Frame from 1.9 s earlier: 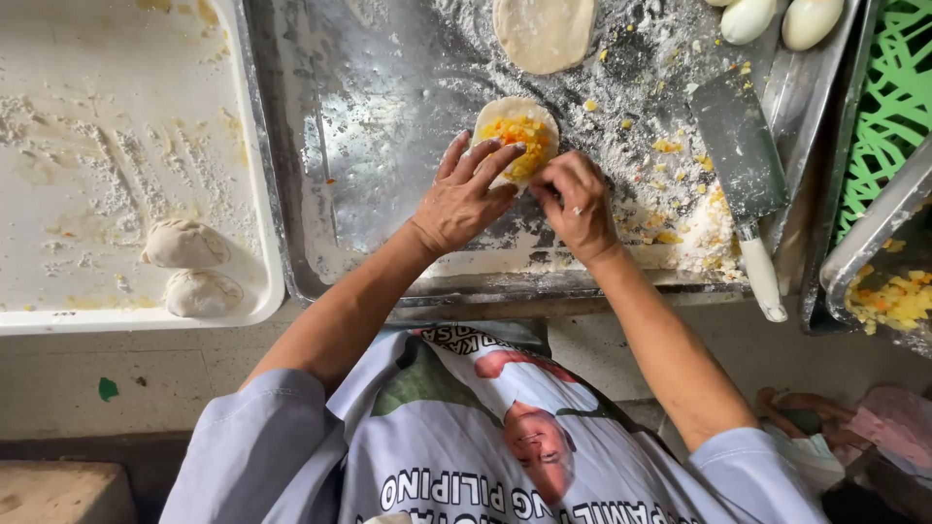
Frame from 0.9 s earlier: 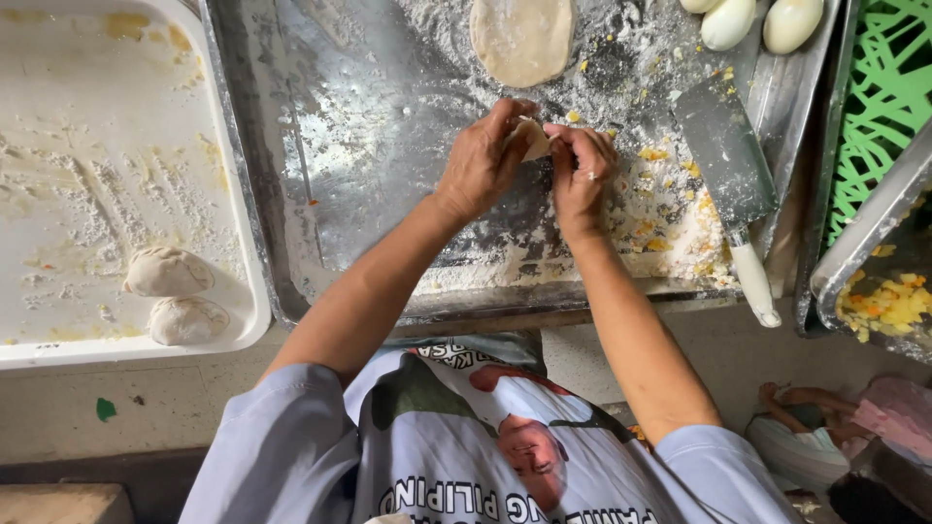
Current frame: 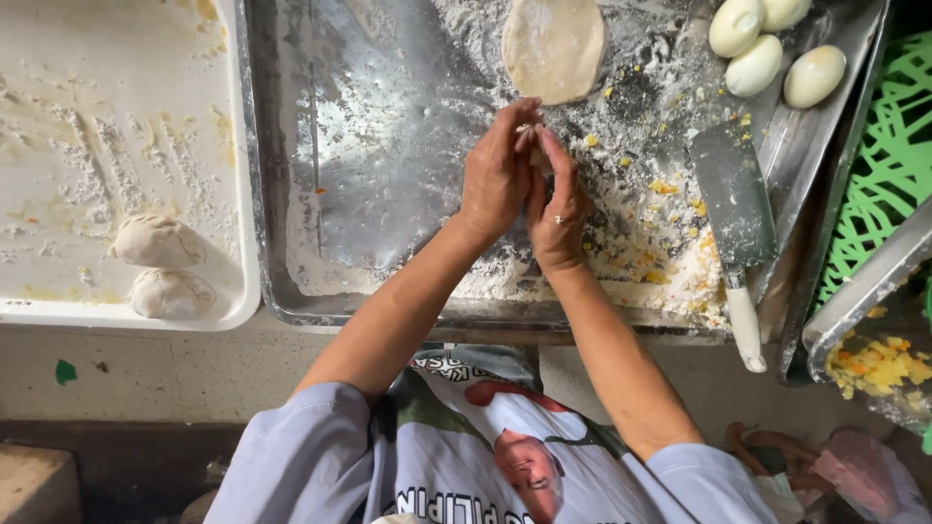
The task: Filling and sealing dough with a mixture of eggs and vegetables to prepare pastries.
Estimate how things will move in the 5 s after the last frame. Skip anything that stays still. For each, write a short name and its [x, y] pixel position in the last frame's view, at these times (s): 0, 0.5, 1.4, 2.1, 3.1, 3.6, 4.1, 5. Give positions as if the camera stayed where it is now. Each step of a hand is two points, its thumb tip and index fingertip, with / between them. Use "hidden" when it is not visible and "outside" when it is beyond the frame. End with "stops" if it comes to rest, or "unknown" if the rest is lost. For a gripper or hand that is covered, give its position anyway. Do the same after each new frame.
filled dough pastry: [530, 148] [527, 151] [534, 152] [532, 151] [513, 153] [510, 161] [528, 168] [523, 175]
left hand: [529, 131]/[531, 104] [515, 137]/[522, 104] [521, 130]/[525, 105] [512, 134]/[517, 136] [511, 168]/[527, 136] [526, 184]/[535, 151] [537, 183]/[546, 156] [534, 191]/[547, 144]
right hand: [535, 165]/[548, 136] [522, 161]/[528, 133] [522, 154]/[535, 126] [524, 154]/[531, 119] [538, 220]/[528, 211] [555, 201]/[541, 190] [568, 208]/[567, 186] [560, 199]/[541, 176]

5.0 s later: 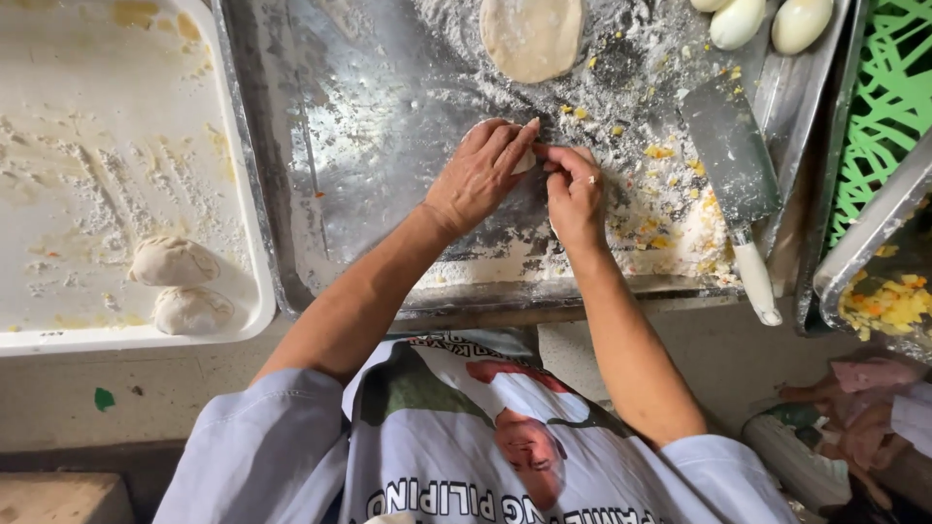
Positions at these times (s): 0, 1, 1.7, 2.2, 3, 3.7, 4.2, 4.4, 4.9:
filled dough pastry: [517, 157] [503, 158] [494, 158] [494, 160] [486, 173] [486, 172] [489, 168] [484, 174] [508, 135]
left hand: [529, 171]/[536, 124] [517, 184]/[499, 133] [501, 187]/[483, 127] [495, 188]/[476, 137] [476, 188]/[463, 153] [457, 181]/[450, 171] [452, 161]/[450, 153] [447, 178]/[445, 180] [411, 199]/[384, 165]
right hand: [556, 177]/[535, 156] [550, 163]/[515, 148] [540, 152]/[503, 142] [536, 142]/[499, 136] [511, 161]/[480, 161] [495, 134]/[463, 150] [541, 132]/[511, 119] [525, 162]/[516, 137] [520, 131]/[507, 106]

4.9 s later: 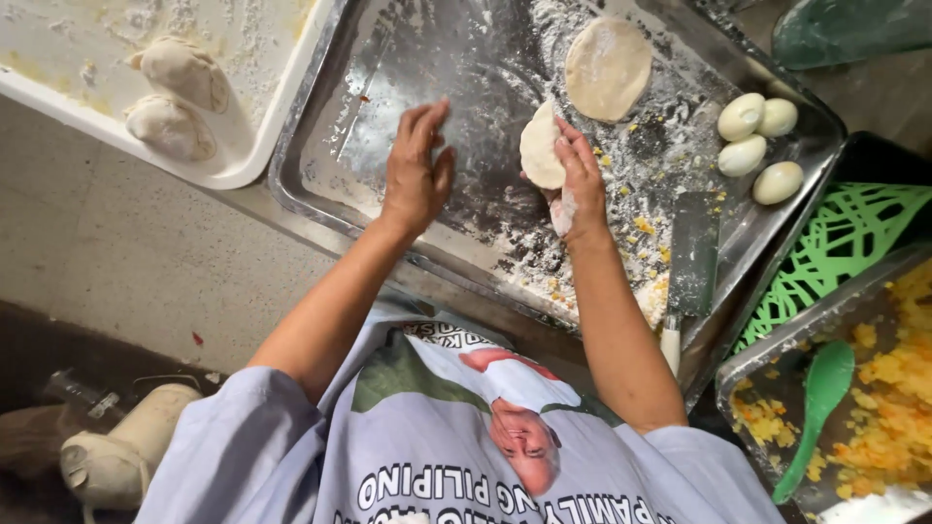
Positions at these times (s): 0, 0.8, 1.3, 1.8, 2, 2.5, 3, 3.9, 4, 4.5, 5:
filled dough pastry: [543, 147] [177, 10] [198, 15] stops
white-handled cleaver: [690, 274] [690, 274] [690, 274] [690, 274] [690, 274] [686, 267] [710, 291] [705, 185] [704, 194] [687, 200] [693, 192]
peeled boiled egg: [741, 156] [741, 156] [741, 156] [741, 156] [741, 156] [741, 156] [738, 152] [674, 147] [680, 146] [688, 127] [686, 128]
left hand: [445, 147]/[446, 100] [43, 76]/[29, 45] [501, 69]/[517, 42] [583, 39]/[598, 25] [594, 24]/[595, 28] [694, 133]/[761, 98] [722, 162]/[770, 160] [657, 169]/[689, 126] [661, 167]/[697, 127] [665, 149]/[714, 88] [669, 150]/[707, 96]
right hand: [563, 142]/[560, 119] [153, 22]/outside [554, 216]/[563, 189] [682, 263]/[682, 249] [679, 259]/[680, 249] [671, 339]/[696, 325] [675, 349]/[700, 351] [690, 250]/[711, 239] [687, 258]/[706, 248] [671, 273]/[690, 261] [675, 264]/[699, 251]

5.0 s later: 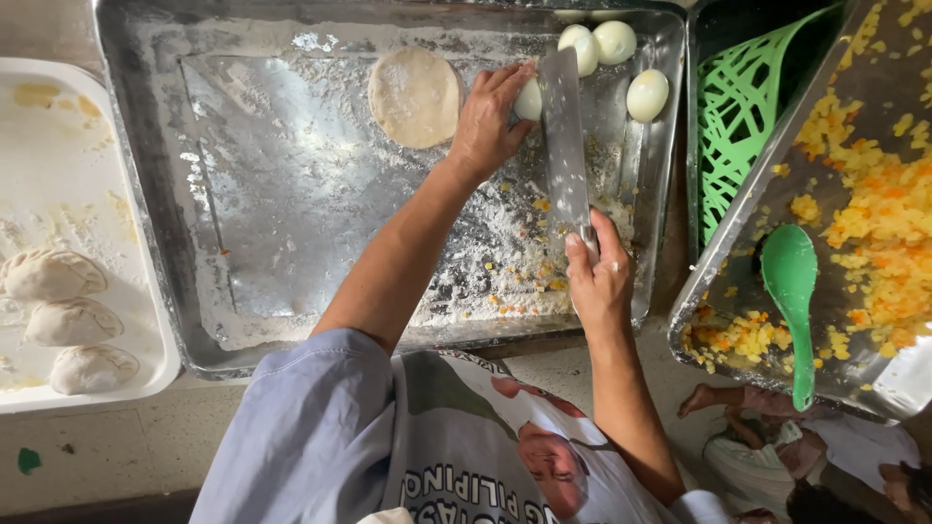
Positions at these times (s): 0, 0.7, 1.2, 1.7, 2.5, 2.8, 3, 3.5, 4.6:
white-handled cleaver: [566, 153] [554, 160] [548, 185] [561, 170] [559, 172] [553, 171] [551, 171] [545, 168] [528, 194]
peeled boiled egg: [527, 98] [521, 102] [523, 102] [502, 112] [516, 110] [515, 110] [513, 109] [512, 112] [552, 101]
left hand: [528, 122]/[526, 59] [519, 125]/[518, 63] [510, 125]/[505, 67] [482, 102]/[525, 87] [520, 128]/[518, 80] [516, 129]/[518, 82] [515, 127]/[515, 79] [513, 128]/[514, 74] [479, 138]/[481, 130]
right hand: [574, 240]/[596, 211] [564, 245]/[584, 217] [558, 263]/[573, 239] [573, 245]/[589, 220] [569, 255]/[584, 229] [563, 252]/[580, 228] [563, 252]/[581, 227] [558, 243]/[571, 217] [552, 272]/[563, 244]

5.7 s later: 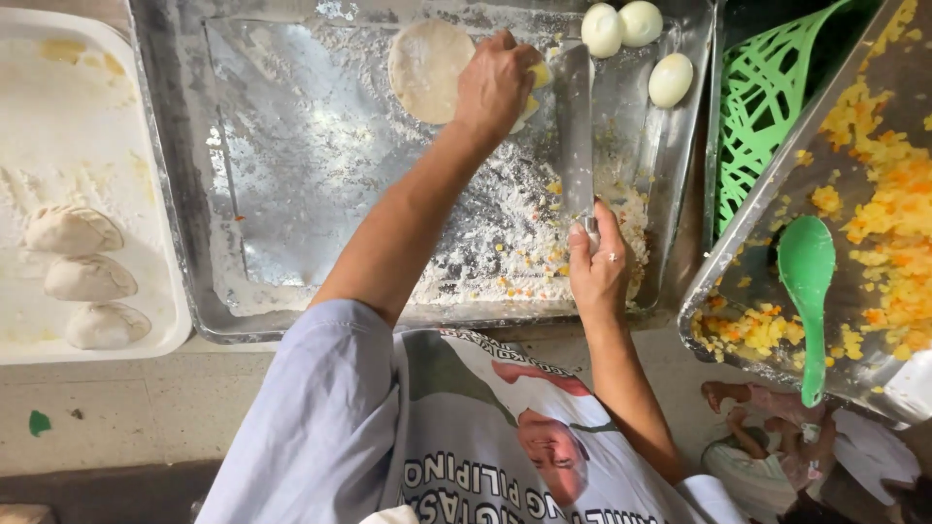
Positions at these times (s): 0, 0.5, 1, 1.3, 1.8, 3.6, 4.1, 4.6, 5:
white-handled cleaver: [577, 146] [562, 132] [557, 143] [579, 141] [631, 202] [625, 215] stops
flat dough round: [433, 70] [433, 70] [433, 70] [433, 70] [446, 62] hidden [425, 214] [431, 210] [437, 208]
small boiled egg piece: hidden hidden hidden hidden hidden [517, 137] [506, 210] [430, 220] [430, 220]
left hand: [511, 61]/[537, 60] [522, 69]/[519, 74] [517, 73]/[512, 77] [501, 51]/[508, 64] [416, 57]/[399, 28] unknown
right hand: [579, 226]/[596, 204] [568, 208]/[575, 190] [573, 212]/[587, 187] [588, 216]/[585, 202] [622, 280]/[631, 248] [501, 119]/[510, 120] [502, 215]/[513, 209] [461, 230]/[462, 226] [452, 244]/[452, 240]

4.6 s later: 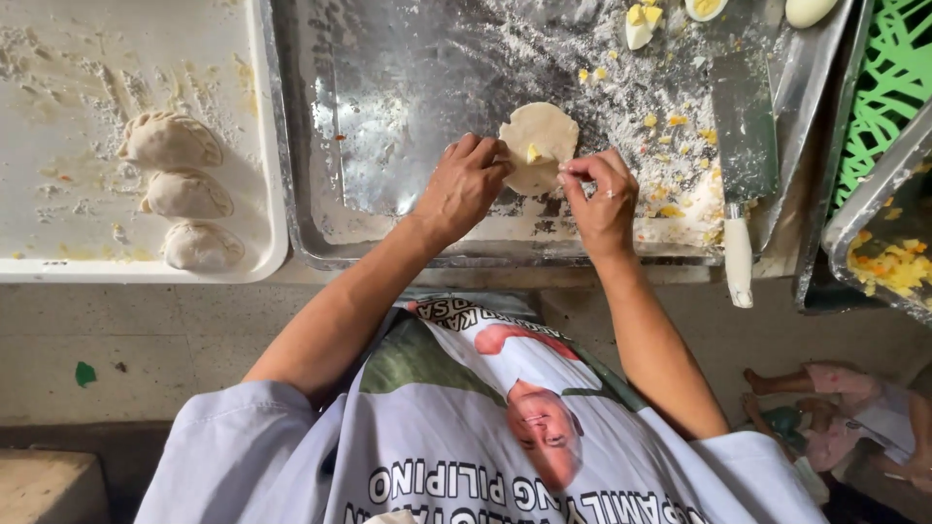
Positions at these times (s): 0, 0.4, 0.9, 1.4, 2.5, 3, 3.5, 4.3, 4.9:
left hand: [502, 178]/[507, 175] [512, 187]/[515, 179] [511, 186]/[514, 179] [500, 186]/[502, 181] [518, 178]/[511, 180] [519, 180]/[516, 168] [540, 210]/[546, 209] [785, 235]/[840, 198] outside
right hand: [567, 170]/[569, 166] [550, 188]/[553, 183] [635, 207]/[639, 202] [676, 318]/[678, 317] [654, 338]/[649, 337] [637, 333]/[630, 327] [626, 312]/[627, 307] [930, 313]/outside outside

